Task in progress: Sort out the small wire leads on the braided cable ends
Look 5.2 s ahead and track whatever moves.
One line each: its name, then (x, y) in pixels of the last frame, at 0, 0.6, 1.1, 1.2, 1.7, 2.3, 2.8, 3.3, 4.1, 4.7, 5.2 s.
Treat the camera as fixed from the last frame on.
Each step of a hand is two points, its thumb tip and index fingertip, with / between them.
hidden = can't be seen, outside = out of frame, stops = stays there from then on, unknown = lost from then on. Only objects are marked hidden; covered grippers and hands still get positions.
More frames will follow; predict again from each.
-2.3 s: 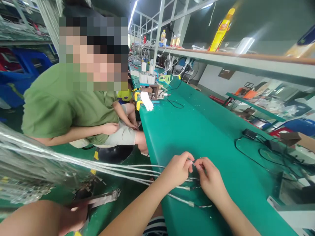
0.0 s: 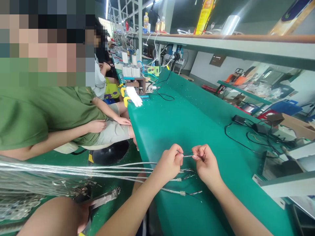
right hand: (195, 156)/(201, 157) (193, 149)/(189, 153) (189, 159)/(188, 159) (187, 162)/(186, 162) (187, 159)/(186, 156) (194, 160)/(193, 160) (202, 156)/(206, 159) (189, 158)/(187, 156) (191, 154)/(188, 157) (192, 151)/(188, 151) (189, 153)/(187, 157)

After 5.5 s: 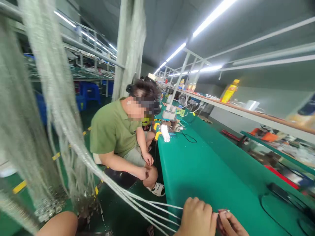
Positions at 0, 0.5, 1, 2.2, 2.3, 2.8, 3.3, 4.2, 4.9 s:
braided silver cable with wire leads: (218, 212) (196, 205) (207, 205) (227, 203) (226, 202) (228, 201) (239, 213) (231, 205) (201, 189)
left hand: (212, 216)/(210, 217) (207, 211)/(204, 211) (207, 211)/(206, 215) (203, 206)/(203, 219) (203, 205)/(203, 218) (205, 204)/(204, 214) (205, 207)/(205, 218) (206, 206)/(203, 213) (192, 188)/(197, 193)
right hand: (220, 215)/(220, 214) (210, 201)/(208, 201) (207, 199)/(213, 219) (213, 197)/(220, 215) (221, 195)/(226, 216) (209, 196)/(211, 215) (219, 196)/(224, 215) (212, 197)/(210, 206) outside/(187, 213)

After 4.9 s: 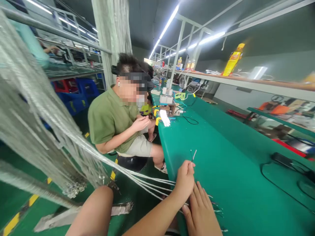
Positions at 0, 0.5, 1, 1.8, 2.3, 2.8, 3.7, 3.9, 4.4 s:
braided silver cable with wire leads: (192, 161) (181, 126) (171, 137) (138, 123) stops
braided silver cable with wire leads: (203, 199) (203, 199) (203, 199) (189, 189) (189, 181) (196, 187) (194, 188) stops
left hand: (190, 164)/(195, 167) (185, 129)/(184, 129) (178, 141)/(176, 139) (185, 188)/(191, 193) (190, 183)/(189, 192) (198, 192)/(200, 194) (194, 190)/(197, 192) (193, 191)/(196, 193) (193, 192)/(196, 190)
right hand: (183, 202)/(186, 184) (177, 206)/(181, 185) (183, 194)/(180, 182) (183, 212)/(183, 201) (199, 190)/(196, 194) (204, 187)/(201, 191) (205, 186)/(200, 196) (205, 187)/(201, 196) (203, 186)/(200, 193)

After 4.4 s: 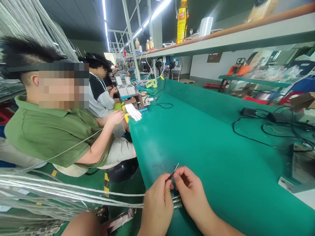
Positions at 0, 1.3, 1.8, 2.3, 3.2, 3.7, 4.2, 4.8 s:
braided silver cable with wire leads: (172, 176) hidden hidden (171, 169) (164, 171) hidden hidden (166, 170)

